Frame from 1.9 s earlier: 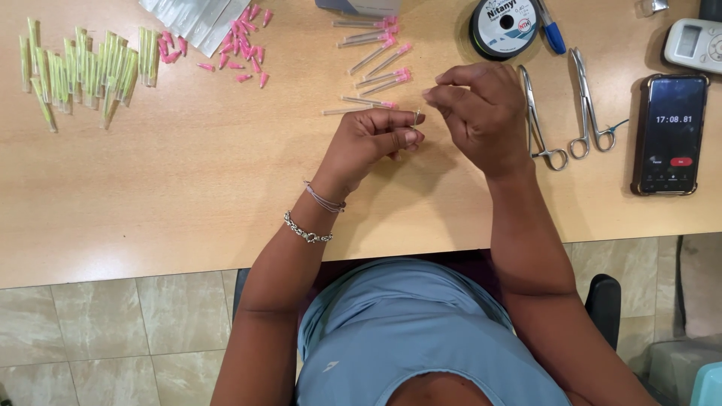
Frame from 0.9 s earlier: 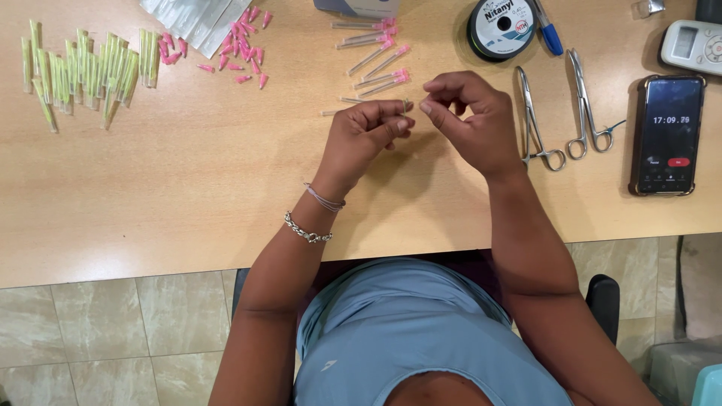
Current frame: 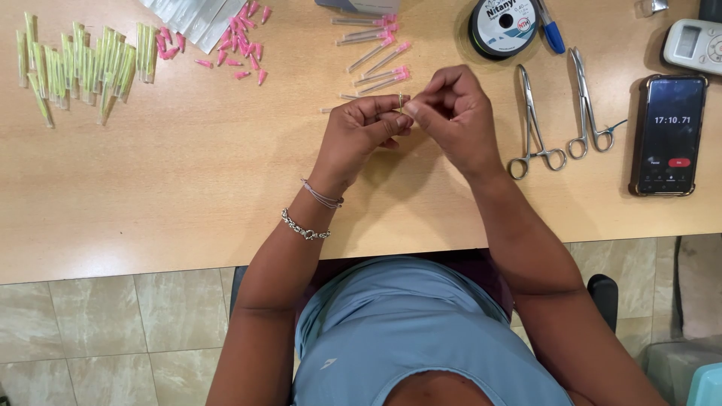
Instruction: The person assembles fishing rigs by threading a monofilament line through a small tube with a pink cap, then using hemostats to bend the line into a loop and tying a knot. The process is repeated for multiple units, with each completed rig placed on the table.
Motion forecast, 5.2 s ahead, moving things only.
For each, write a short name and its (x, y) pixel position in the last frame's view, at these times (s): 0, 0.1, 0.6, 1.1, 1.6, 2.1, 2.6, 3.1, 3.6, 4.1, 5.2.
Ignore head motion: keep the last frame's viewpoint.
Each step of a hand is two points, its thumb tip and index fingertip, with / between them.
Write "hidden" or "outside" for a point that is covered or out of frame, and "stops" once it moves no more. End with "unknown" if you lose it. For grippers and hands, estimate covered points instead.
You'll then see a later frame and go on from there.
clear plastic needle sheath: (327, 111) (327, 111) (327, 111) (327, 111) (327, 111) (327, 111) (327, 111) (333, 112) (339, 113) (344, 115) (388, 119)
small coiled yellow fishing line rig: (402, 106) (403, 109) (414, 139) (403, 147) (410, 120) (410, 112) (385, 108) (389, 115) (447, 82) (429, 96) (409, 114)
left hand: (405, 120)/(408, 102) (405, 127)/(409, 108) (407, 149)/(401, 117) (399, 154)/(401, 124) (406, 127)/(398, 100) (400, 119)/(387, 102) (397, 126)/(389, 104) (396, 125)/(382, 100) (360, 92)/(359, 88) (352, 111)/(351, 109) (389, 119)/(403, 118)
right hand: (411, 105)/(432, 90) (419, 106)/(436, 78) (412, 144)/(406, 112) (406, 149)/(407, 148) (414, 111)/(415, 114) (401, 140)/(404, 96) (405, 134)/(389, 102) (400, 121)/(396, 122) (451, 76)/(451, 78) (434, 90)/(436, 89) (415, 105)/(416, 107)

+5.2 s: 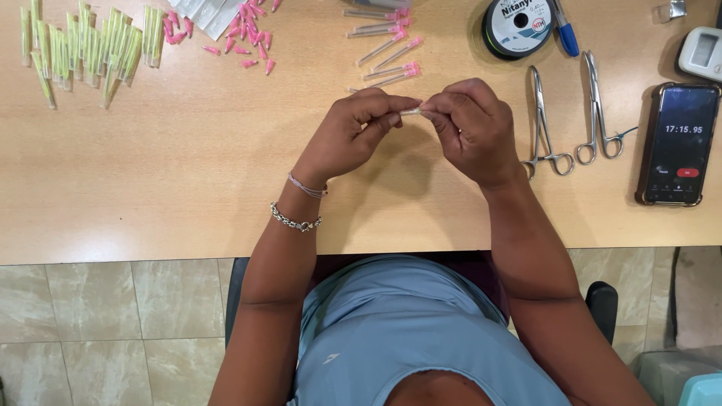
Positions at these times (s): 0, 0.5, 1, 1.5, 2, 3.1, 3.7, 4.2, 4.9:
left hand: (398, 115)/(413, 114) (406, 113)/(416, 105) (406, 117)/(413, 115) (399, 107)/(412, 99) (403, 114)/(406, 110) (406, 125)/(408, 120) (407, 123)/(408, 122) (416, 120)/(419, 117) (411, 118)/(418, 112)
right hand: (427, 102)/(427, 104) (422, 105)/(423, 108) (413, 117)/(415, 105) (424, 109)/(427, 88) (410, 126)/(413, 96) (414, 125)/(417, 117) (412, 124)/(414, 120) (411, 124)/(414, 119) (418, 117)/(421, 112)

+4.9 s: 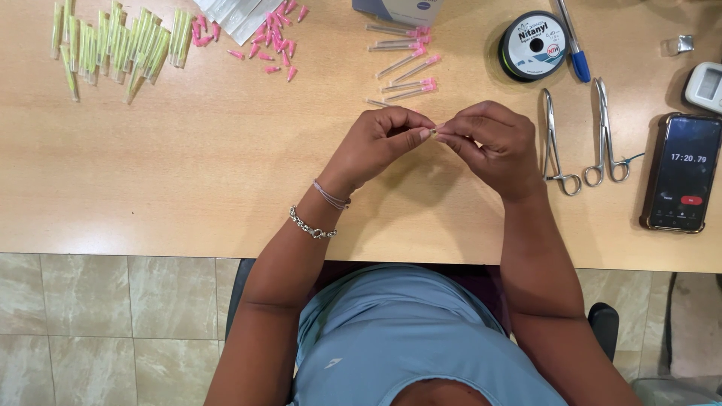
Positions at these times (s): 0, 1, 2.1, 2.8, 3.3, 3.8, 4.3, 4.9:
needle with pink hub: (386, 105) (386, 105) (386, 105) hidden hidden (456, 121) (463, 124) (463, 124)
clear plastic needle sheath: (431, 132) (428, 128) hidden (187, 83) stops
left hand: (430, 131)/(436, 126) (430, 116)/(438, 108) (250, 57)/(234, 57) (408, 126)/(409, 123) (411, 131)/(415, 126) (375, 112)/(394, 99) (374, 115)/(396, 98) (406, 124)/(410, 104)
right hand: (437, 130)/(440, 126) (437, 114)/(446, 114) (453, 101)/(447, 95) (417, 123)/(421, 112) (427, 124)/(431, 133) (479, 109)/(479, 115) (633, 81)/(621, 133) (485, 59)/(555, 7)

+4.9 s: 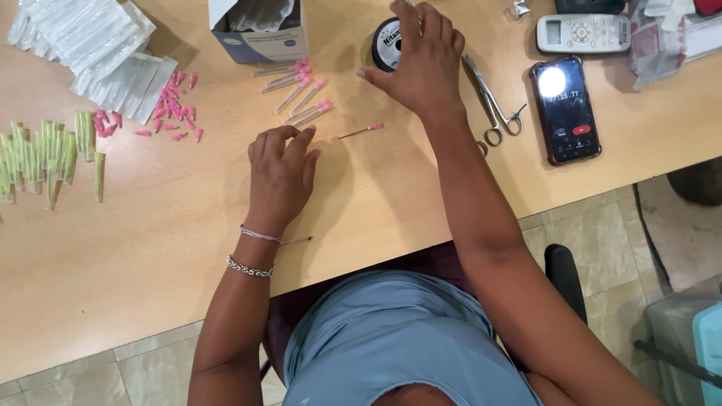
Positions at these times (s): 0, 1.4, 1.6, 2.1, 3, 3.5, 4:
black Nitanyl spool of yellow line: (395, 45) (441, 56) (465, 45) (517, 31) (444, 79) (441, 134) (442, 131)
left hand: (313, 147)/(310, 130) (353, 135)/(347, 117) (346, 130)/(346, 128) (288, 114)/(286, 116) (380, 109)/(387, 99) (191, 115)/(184, 105) (53, 133)/(32, 166)
right hand: (364, 72)/(399, 15) (448, 60)/(451, 33) (474, 49)/(476, 26) (525, 42)/(523, 20) (453, 76)/(451, 37) (445, 100)/(427, 91) (433, 101)/(420, 96)

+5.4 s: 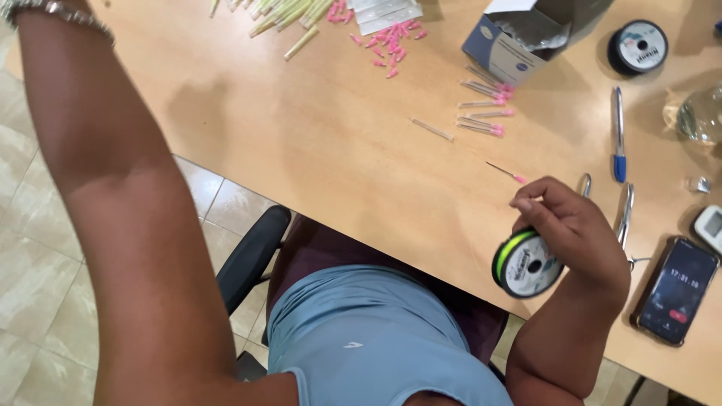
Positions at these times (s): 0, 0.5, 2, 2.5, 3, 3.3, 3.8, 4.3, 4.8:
black Nitanyl spool of yellow line: (528, 263) (514, 255) (581, 152) stops
steel scissors with green tie: hidden hidden (704, 236) (704, 236) (665, 237) (651, 237) (651, 188) (602, 146) (621, 146)
left hand: (332, 111)/(316, 79) (497, 165)/(512, 120) (537, 113)/(533, 115) (542, 115)/(538, 118) (543, 116)/(539, 119) (542, 116)/(540, 118) (545, 115)/(543, 116) (552, 117)/(547, 119) (557, 113)/(554, 116)
right hand: (519, 205)/(515, 208) (508, 203)/(508, 202) (603, 151)/(620, 150) (560, 262)/(588, 255) (610, 273)/(626, 262) (608, 274)/(616, 267) (583, 210)/(574, 218) (545, 172)/(532, 190) (538, 177)/(542, 187)

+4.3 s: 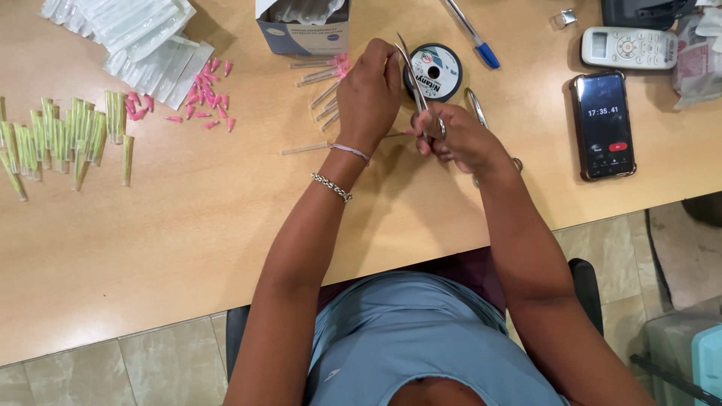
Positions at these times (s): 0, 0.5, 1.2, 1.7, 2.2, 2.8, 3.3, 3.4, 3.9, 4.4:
steel scissors with green tie: (420, 96) (433, 88) (540, 113) (544, 106) (524, 100) stops
left hand: (391, 58)/(388, 63) (391, 54)/(390, 59) (448, 66)/(450, 67) (451, 71)/(454, 71) (456, 78)/(461, 78) (478, 101)/(481, 100) (496, 139)/(501, 128) (490, 129)/(496, 118) (467, 113)/(467, 109) (405, 135)/(406, 139)
right hand: (418, 114)/(422, 133) (415, 125)/(427, 126) (528, 150)/(584, 87) (521, 143)/(601, 109) (566, 114)/(585, 77) (520, 142)/(554, 111) (480, 140)/(476, 136) (484, 140)/(481, 137) (501, 136)/(501, 134) (556, 110)/(554, 112)

